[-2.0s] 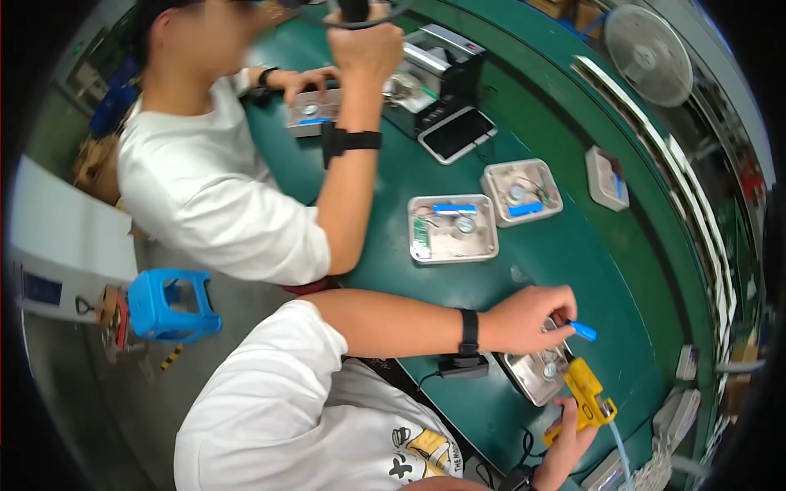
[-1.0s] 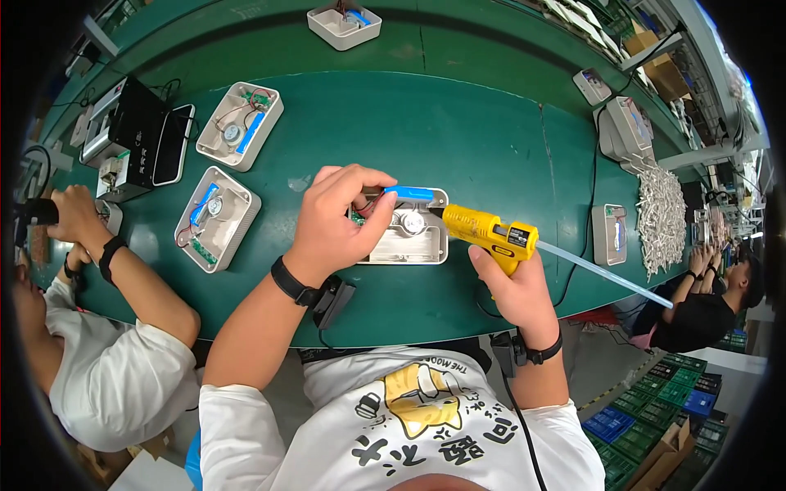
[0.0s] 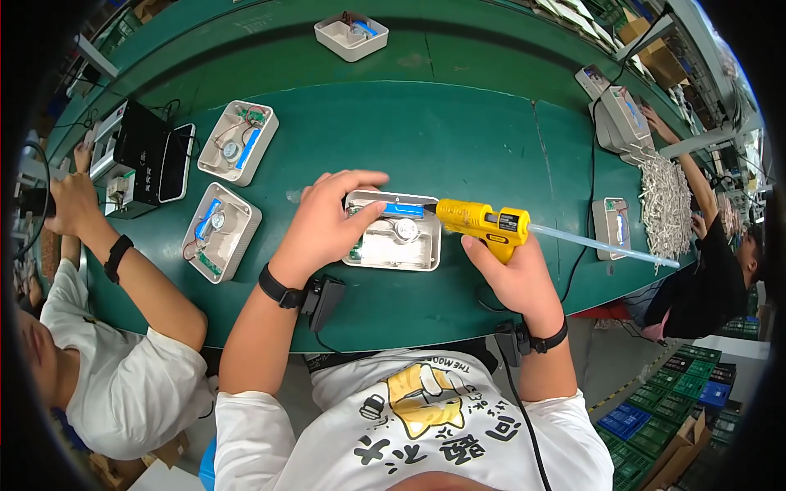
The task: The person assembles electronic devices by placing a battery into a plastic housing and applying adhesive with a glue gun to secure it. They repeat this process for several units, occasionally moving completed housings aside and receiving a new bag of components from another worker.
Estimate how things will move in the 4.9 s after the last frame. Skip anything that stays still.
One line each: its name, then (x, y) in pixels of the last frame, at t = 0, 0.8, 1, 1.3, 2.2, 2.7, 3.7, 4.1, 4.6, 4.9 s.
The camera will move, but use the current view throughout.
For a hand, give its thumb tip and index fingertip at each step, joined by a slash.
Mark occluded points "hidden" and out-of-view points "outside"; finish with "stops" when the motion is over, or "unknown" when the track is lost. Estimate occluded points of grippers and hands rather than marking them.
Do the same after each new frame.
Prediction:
yellow hot glue gun: (484, 222) (460, 234) (442, 231) (450, 221) (562, 252) (563, 249) (553, 250) (501, 264) (441, 249) (471, 253)
white plastic housing: (392, 231) (395, 232) (393, 234) (387, 235) (504, 65) (543, 45) stops
white plastic housing: (351, 36) (351, 36) (351, 36) (351, 36) (351, 36) (420, 33) (404, 254) stops
blue cylindrical battery: (400, 209) (396, 208) (395, 209) (386, 212) (467, 57) (506, 30) (506, 30) hidden hidden hidden
blue cylindrical battery: (366, 28) (366, 28) (366, 28) (366, 28) (366, 28) (448, 18) (419, 235) (401, 209) (388, 205) (388, 208)
left hand: (382, 206)/(379, 197) (363, 222)/(389, 198) (357, 228)/(387, 201) (354, 226)/(381, 201) (437, 74)/(442, 54) (372, 62)/(380, 47) (382, 233)/(367, 232) (384, 224)/(372, 224) (382, 205)/(375, 206) (385, 212)/(378, 211)
right hand: (467, 241)/(470, 225) (444, 264)/(454, 251) (424, 264)/(434, 252) (425, 257)/(435, 245) (546, 266)/(544, 256) (547, 264)/(544, 254) (536, 272)/(534, 258) (483, 291)/(477, 263) (428, 275)/(426, 254) (454, 283)/(452, 261)

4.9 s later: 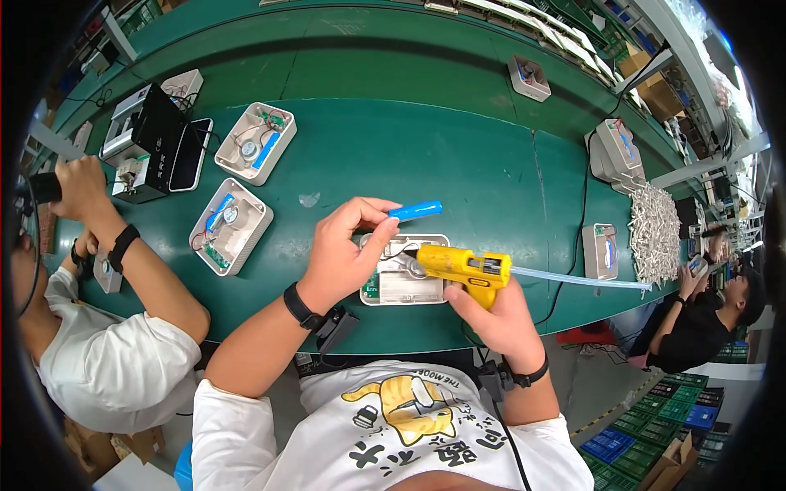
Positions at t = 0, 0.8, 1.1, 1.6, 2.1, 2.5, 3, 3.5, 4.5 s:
yellow hot glue gun: (467, 268) (490, 274) (493, 262) (494, 273) (491, 285) (457, 270) (461, 261) (540, 267) (536, 267)
white plastic housing: (404, 270) (404, 270) (404, 270) (408, 268) (410, 268) (410, 268) (408, 269) (421, 227) (526, 86)
white plastic housing: (182, 88) (182, 88) (182, 88) (182, 88) (182, 88) (182, 88) (182, 88) (182, 88) (219, 84)
blue cylindrical battery: (415, 211) (418, 248) (419, 244) (417, 247) (417, 246) (415, 246) (410, 248) (419, 212) (516, 78)
left hand: (392, 225)/(385, 223) (395, 252)/(382, 253) (392, 243)/(379, 241) (389, 246)/(402, 234) (390, 245)/(403, 234) (376, 254)/(408, 230) (377, 258)/(408, 231) (390, 262)/(377, 189) (247, 91)/(237, 81)
right hand: (450, 294)/(449, 275) (474, 292)/(472, 274) (479, 280)/(475, 269) (474, 294)/(477, 274) (471, 301)/(476, 292) (440, 296)/(444, 283) (437, 291)/(442, 279) (523, 280)/(517, 277) (523, 283)/(519, 277)

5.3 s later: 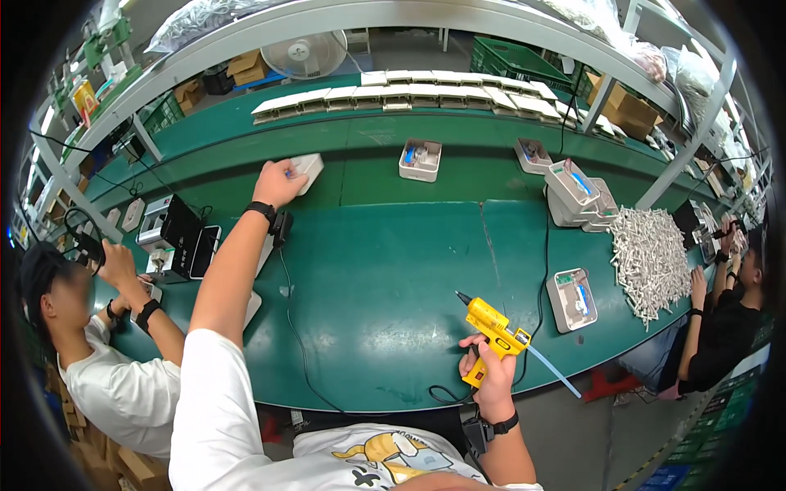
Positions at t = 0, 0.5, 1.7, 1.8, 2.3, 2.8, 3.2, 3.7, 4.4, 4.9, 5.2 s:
yellow hot glue gun: (494, 329) (499, 327) (417, 346) (411, 346) (456, 364) (455, 367) (464, 366) (456, 357) (462, 356) (460, 361) (436, 359)
white plastic housing: (301, 173) (377, 348) (376, 356) stops
blue cylindrical battery: (292, 173) (381, 330) (371, 308) (368, 305) (350, 309) (365, 326) (367, 338) (373, 337) stops
left hand: (302, 183)/(293, 178) (349, 362)/(346, 351) (372, 314)/(368, 315) (371, 314)/(367, 314) (360, 313)/(352, 310) (370, 330)/(373, 324) (374, 339)/(376, 332) (376, 335)/(378, 327) (376, 333)/(378, 328) (376, 331)/(379, 326) (369, 341)/(381, 328)
right hand: (482, 344)/(477, 339) (485, 342)/(482, 336) (403, 367)/(407, 349) (397, 367)/(402, 349) (439, 382)/(442, 367) (435, 380)/(442, 368) (447, 385)/(448, 371) (440, 374)/(438, 365) (443, 371)/(447, 358) (444, 376)/(446, 365) (422, 368)/(423, 359)

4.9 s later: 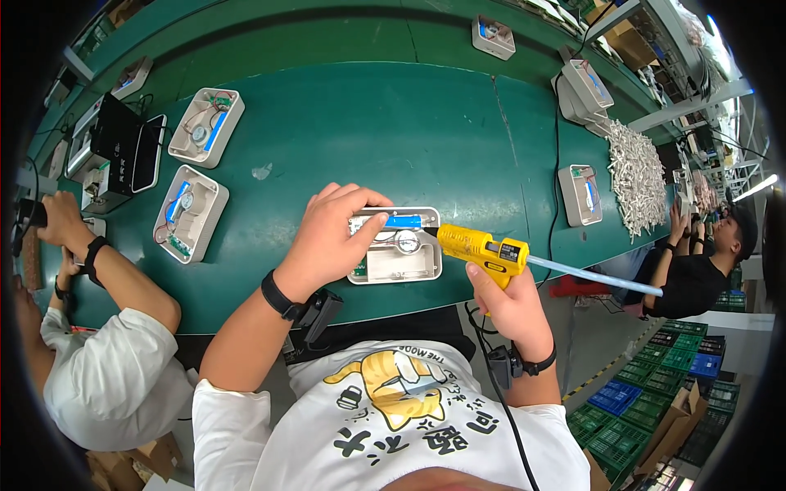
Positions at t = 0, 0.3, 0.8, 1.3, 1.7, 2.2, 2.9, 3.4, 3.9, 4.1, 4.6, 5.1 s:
yellow hot glue gun: (484, 250) (464, 249) (451, 243) (510, 218) (537, 229) (551, 233) (553, 232) (548, 228) (548, 225) (548, 227) (534, 232) (444, 243)
white plastic housing: (394, 245) (396, 247) (394, 247) (385, 241) (390, 96) (498, 36) stops
white plastic housing: (206, 126) (206, 126) (206, 126) (206, 126) (206, 126) (206, 126) (206, 126) (282, 132) (354, 209) (351, 224) (345, 242) (356, 247)
blue cylindrical battery: (399, 221) (397, 224) (394, 224) (391, 219) (381, 82) (489, 26) stops
blue cylindrical battery: (215, 131) (215, 131) (215, 131) (215, 131) (215, 131) (215, 131) (215, 131) (286, 154) (365, 196) (355, 202) (345, 219) (325, 184)
left hand: (382, 217)/(384, 211) (375, 231)/(388, 212) (357, 237)/(388, 212) (342, 215)/(364, 194) (345, 101)/(352, 87) (568, 352)/(612, 363) (311, 157)/(296, 88) (271, 176)/(237, 105) (328, 213)/(320, 180) (334, 196)/(333, 187) (325, 229)/(311, 229) (327, 216)/(318, 220)
right hand: (469, 268)/(464, 255) (452, 261)/(444, 249) (437, 266)/(430, 256) (490, 244)/(479, 231) (524, 246)/(518, 235) (533, 253)/(527, 237) (544, 248)/(533, 233) (539, 246)/(529, 232) (540, 245)/(528, 231) (539, 246)/(528, 231) (521, 255)/(514, 239) (436, 271)/(425, 254)

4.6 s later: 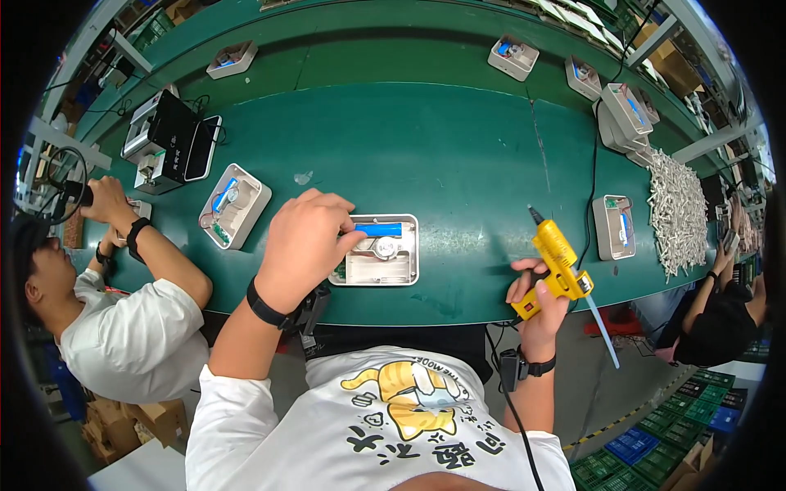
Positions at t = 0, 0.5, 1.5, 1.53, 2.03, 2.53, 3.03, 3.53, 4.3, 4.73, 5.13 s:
yellow hot glue gun: (559, 261) (463, 262) (467, 254) (469, 255) (472, 259) (467, 246) (473, 261) (472, 262) (474, 257) (422, 247) (425, 242)
blue cylindrical battery: (377, 230) (357, 195) (366, 225) (368, 229) (384, 238) (380, 235) (381, 236) (379, 237) (370, 232) (360, 233) (357, 235)
left hand: (356, 236)/(344, 234) (358, 225)/(349, 227) (355, 235)/(342, 236) (357, 235)/(345, 235) (373, 243)/(373, 229) (367, 228)/(371, 212) (369, 235)/(377, 224) (371, 235)/(379, 224) (364, 239)/(376, 222) (348, 248)/(374, 223) (348, 249)/(373, 223)
right hand: (543, 283)/(539, 266) (451, 288)/(444, 270) (454, 274)/(450, 264) (456, 275)/(453, 265) (461, 281)/(456, 270) (455, 266)/(448, 256) (460, 277)/(454, 266) (458, 285)/(458, 282) (457, 276)/(453, 260) (413, 270)/(416, 278) (413, 266)/(412, 268)

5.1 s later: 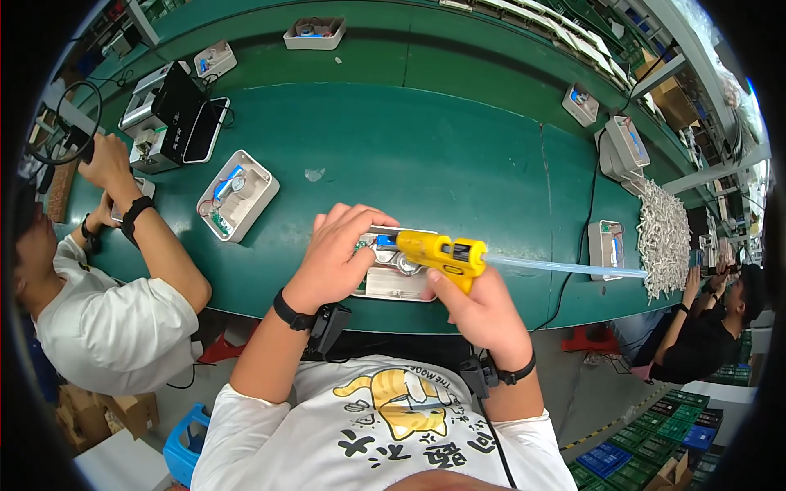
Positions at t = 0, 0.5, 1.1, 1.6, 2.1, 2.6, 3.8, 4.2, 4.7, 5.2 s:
yellow hot glue gun: (442, 253) (547, 270) (548, 271) (545, 270) (546, 269) (555, 265) (501, 285) (443, 260) (493, 274) (492, 278)
white plastic housing: (395, 263) (414, 233) (557, 88) stops
white plastic housing: (314, 33) (314, 33) (314, 33) (347, 34) (357, 48) (453, 207) (415, 270) stops
blue cylindrical battery: (391, 241) (420, 214) (556, 80) stops
blue cylindrical battery: (312, 36) (312, 36) (312, 36) (351, 38) (383, 37) (481, 205) (452, 225) (418, 210) (426, 234) (431, 241)
left hand: (360, 254)/(388, 229) (361, 209)/(378, 198) (388, 90)/(394, 61) (303, 61)/(302, 41) (342, 74)/(338, 39) (411, 265)/(427, 212) (406, 240)/(407, 228) (391, 229)/(390, 214) (402, 242)/(404, 228) (410, 252)/(409, 240)
right hand: (430, 275)/(426, 277) (537, 281)/(525, 273) (538, 279)/(527, 276) (536, 281)/(524, 276) (538, 279)/(526, 275) (545, 274)/(533, 271) (493, 298)/(477, 287) (437, 285)/(432, 276) (484, 290)/(476, 284) (482, 295)/(477, 297)

